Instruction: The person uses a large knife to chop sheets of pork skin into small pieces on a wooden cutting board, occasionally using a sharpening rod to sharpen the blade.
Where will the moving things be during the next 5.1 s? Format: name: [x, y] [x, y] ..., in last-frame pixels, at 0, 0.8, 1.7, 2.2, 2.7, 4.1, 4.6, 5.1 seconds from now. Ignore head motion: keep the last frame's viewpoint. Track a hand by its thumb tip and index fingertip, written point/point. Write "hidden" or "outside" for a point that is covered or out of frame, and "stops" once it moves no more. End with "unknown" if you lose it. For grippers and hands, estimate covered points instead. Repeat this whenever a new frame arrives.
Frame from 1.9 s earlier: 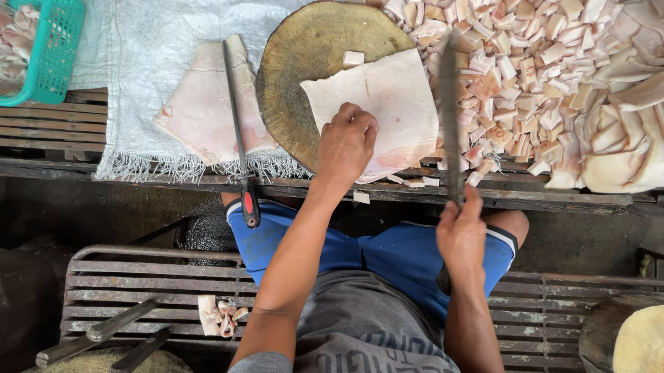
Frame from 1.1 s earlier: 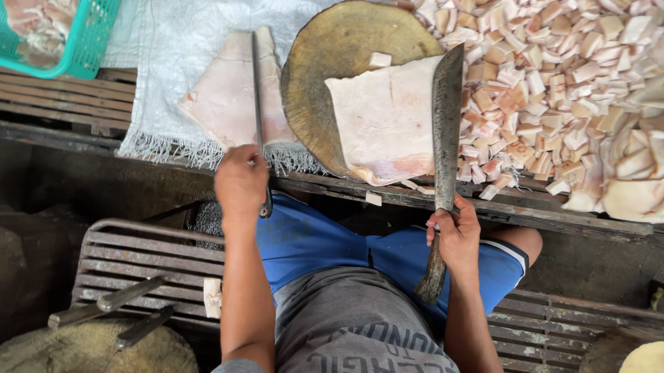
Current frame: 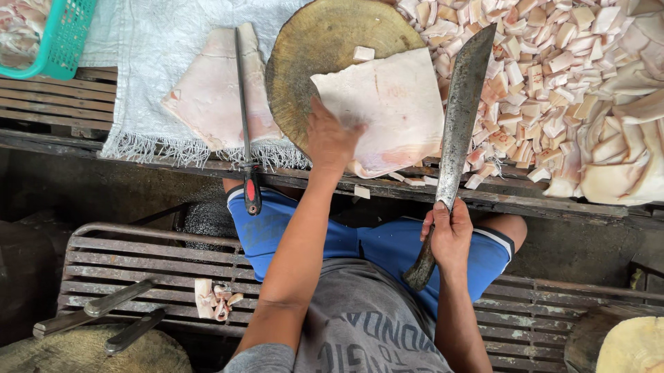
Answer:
large machete-style knife: [454, 150] [385, 146] [586, 230] [389, 173] [397, 171] [373, 137] [558, 224] [387, 148]
large pork skin sheet: [382, 112] [338, 111] [346, 112] [345, 126] [344, 110] [340, 126] [342, 130] [340, 132]
left hand: [366, 121]/[311, 97] [339, 159]/[303, 131] [344, 166]/[308, 133] [333, 166]/[309, 136] [340, 160]/[341, 150] [336, 188]/[336, 177] [336, 187]/[336, 178] [319, 180]/[318, 171]
right hand: [439, 203]/[436, 202] [409, 219]/[420, 203] [523, 236]/[538, 227] [427, 249]/[440, 248] [429, 236]/[440, 238] [398, 215]/[409, 216] [453, 224]/[463, 226] [410, 227]/[420, 227]

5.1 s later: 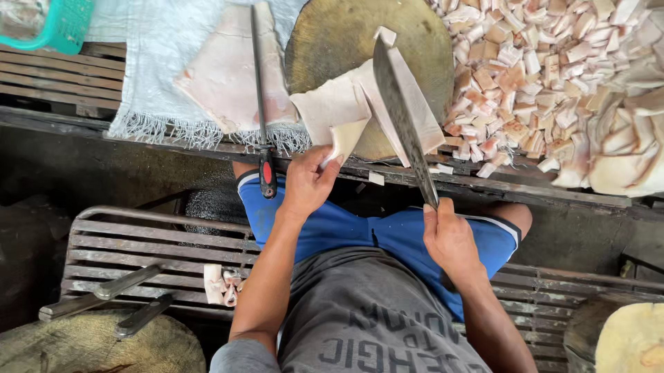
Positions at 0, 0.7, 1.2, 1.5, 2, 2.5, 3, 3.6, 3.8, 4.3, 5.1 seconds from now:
large machete-style knife: [406, 130] [385, 121] [446, 154] [457, 155] [468, 157] [481, 155] [469, 152] [418, 124] [544, 124] [424, 130] [460, 100]
large pork skin sheet: [358, 112] [328, 118] [304, 14] [323, 26] stops
rectangular pork skin slab: hidden [406, 105] [406, 105] [406, 105] [406, 105] [415, 122] [387, 137] [370, 137] [378, 131] [366, 143] [363, 131]
small pork skin square: [386, 35] [386, 35] [386, 35] [386, 35] [420, 30] hidden hidden hidden hidden hidden hidden
left hand: [337, 160]/[335, 151] [321, 160]/[318, 149] [337, 45]/[342, 18] [366, 63]/[370, 41] [413, 35]/[405, 20] [406, 111]/[418, 59] [377, 131]/[371, 116] [359, 123]/[354, 121] [361, 119]/[355, 118] [357, 125]/[352, 120] [335, 133]/[325, 111]
right hand: [427, 209]/[436, 209] [412, 191]/[425, 185] [443, 206]/[446, 215] [451, 205]/[452, 214] [460, 201]/[456, 216] [471, 197]/[464, 202] [461, 202]/[475, 182] [433, 206]/[446, 173] [507, 220]/[549, 208] [444, 212]/[456, 177] [472, 210]/[492, 183]

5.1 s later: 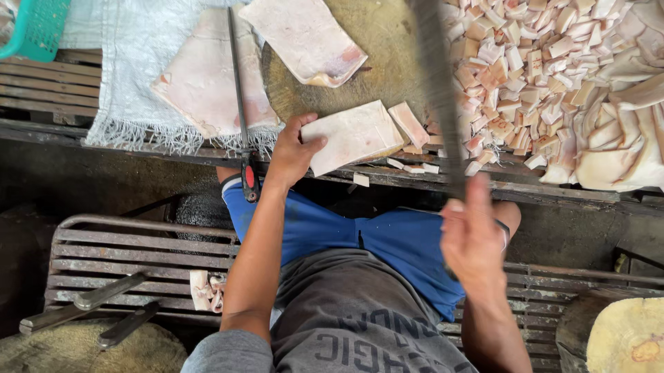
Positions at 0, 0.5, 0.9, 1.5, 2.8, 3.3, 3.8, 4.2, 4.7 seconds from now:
large machete-style knife: [445, 104] [392, 143] [393, 120] [558, 141] [571, 204] [376, 131] [578, 206] [377, 143] [454, 135]
rectangular pork skin slab: [352, 137] [341, 150] [363, 137] [361, 137] [352, 131] [360, 134] [364, 131] hidden hidden
wide pork skin strip: hidden hidden hidden hidden hidden hidden hidden [355, 154] [355, 120]
left hand: [325, 139]/[314, 118] [317, 143]/[312, 124] [343, 136]/[333, 116] [333, 138]/[326, 121] [310, 125]/[305, 121] [351, 138]/[336, 118] [347, 134]/[332, 119] [350, 138]/[337, 112] [345, 129]/[343, 90]
right hand: [462, 213]/[479, 186] [419, 211]/[425, 177] [417, 207]/[426, 176] [448, 210]/[447, 225] [495, 229]/[545, 221] [409, 211]/[413, 176] [508, 221]/[568, 214] [412, 212]/[415, 178] [448, 207]/[470, 178]

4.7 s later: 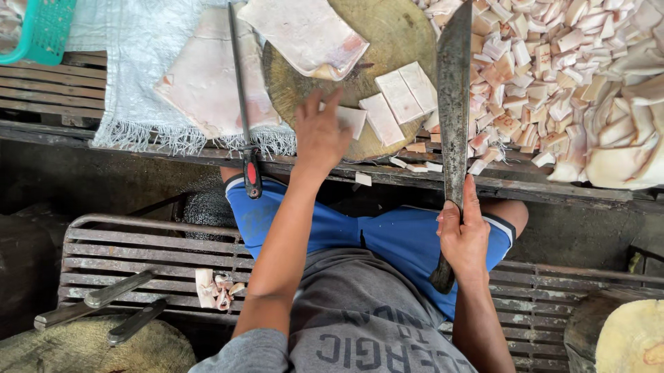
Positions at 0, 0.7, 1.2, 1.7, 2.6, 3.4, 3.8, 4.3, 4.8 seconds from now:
large machete-style knife: [453, 135] [479, 156] [479, 152] [512, 159] [431, 142] [430, 118] [492, 118] [483, 132] [466, 113]
narrow pork skin strip: [448, 118] [448, 118] [448, 118] [434, 122] [405, 129] [403, 125] [456, 99] [423, 122] [399, 129]
stack of pork skin strips: [383, 118] [409, 129] [348, 55] [321, 53] stops
left hand: [344, 131]/[340, 92] [384, 123]/[416, 107] [341, 72]/outside [458, 114]/[459, 89] [390, 148]/[396, 118] [377, 144]/[376, 130] [449, 136]/[439, 82] [401, 122]/[408, 115] [372, 137]/[378, 130]
right hand: [448, 207]/[470, 177] [463, 207]/[489, 185] [463, 203]/[488, 177] [483, 211]/[515, 189] [434, 212]/[452, 179] [451, 212]/[463, 176] [482, 202]/[507, 167] [472, 203]/[496, 172] [468, 210]/[494, 180]

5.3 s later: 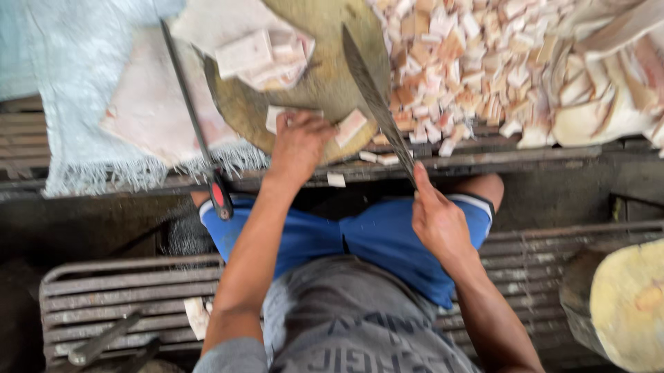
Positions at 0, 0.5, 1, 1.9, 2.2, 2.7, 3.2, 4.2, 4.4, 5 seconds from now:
large machete-style knife: [382, 114] [375, 124] [476, 103] [354, 130] [367, 113] [354, 129] [324, 130] [417, 113] [345, 134] [349, 145]
wide pork skin strip: [282, 118] [282, 118] [298, 118] [320, 136] [321, 143] [319, 145] [318, 145] [318, 144] [321, 146] [327, 152]
left hand: [326, 138]/[337, 131] [323, 138]/[337, 131] [319, 138]/[312, 130] [318, 162]/[312, 131] [319, 163]/[313, 136] [322, 166]/[316, 144] [309, 173]/[309, 157] [316, 166]/[311, 157] [316, 165]/[308, 158] [306, 158]/[294, 145]
right hand: [420, 206]/[423, 169] [419, 200]/[423, 168] [436, 209]/[459, 191] [395, 214]/[396, 179] [407, 210]/[417, 176] [401, 210]/[398, 175] [386, 207]/[382, 175] [428, 209]/[442, 179] [385, 217]/[381, 186] [391, 218]/[389, 183]

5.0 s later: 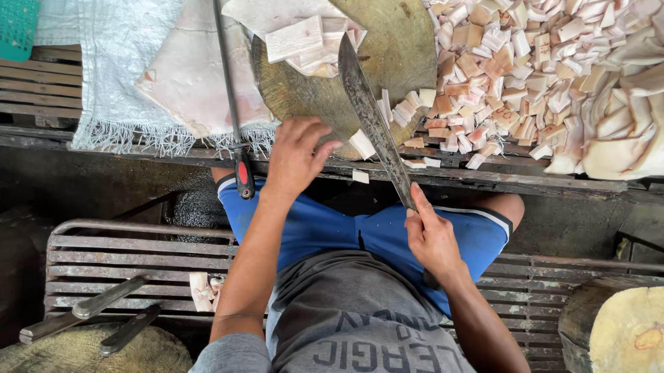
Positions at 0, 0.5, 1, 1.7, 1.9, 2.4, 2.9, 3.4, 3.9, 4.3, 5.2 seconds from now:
large machete-style knife: [382, 140] [412, 134] [451, 136] [474, 133] [425, 126] [430, 141] [400, 126] [378, 114] [500, 102] [477, 107] [371, 135]
wide pork skin strip: [362, 144] [367, 133] [405, 111] hidden hidden hidden hidden hidden hidden hidden hidden
rectangular pork skin strip: [294, 38] [294, 38] [294, 38] [290, 43] [302, 55] [329, 82] [368, 130] [371, 127] [372, 128] [363, 132] [367, 142]
left hand: [340, 147]/[329, 132] [367, 143]/[366, 113] [405, 129]/[392, 87] [339, 64]/[347, 37] [323, 78]/[302, 22] [328, 97]/[323, 75] [357, 158]/[355, 123] [353, 155]/[350, 130] [363, 149]/[357, 130] [362, 148]/[351, 129] [363, 152]/[344, 124]
right hand: [413, 219]/[418, 184] [428, 205]/[438, 174] [448, 207]/[466, 178] [461, 195]/[482, 165] [427, 194]/[441, 158] [429, 203]/[444, 168] [420, 205]/[431, 171] [422, 202]/[430, 172] [443, 206]/[469, 185] [470, 213]/[498, 183] [415, 215]/[417, 180]

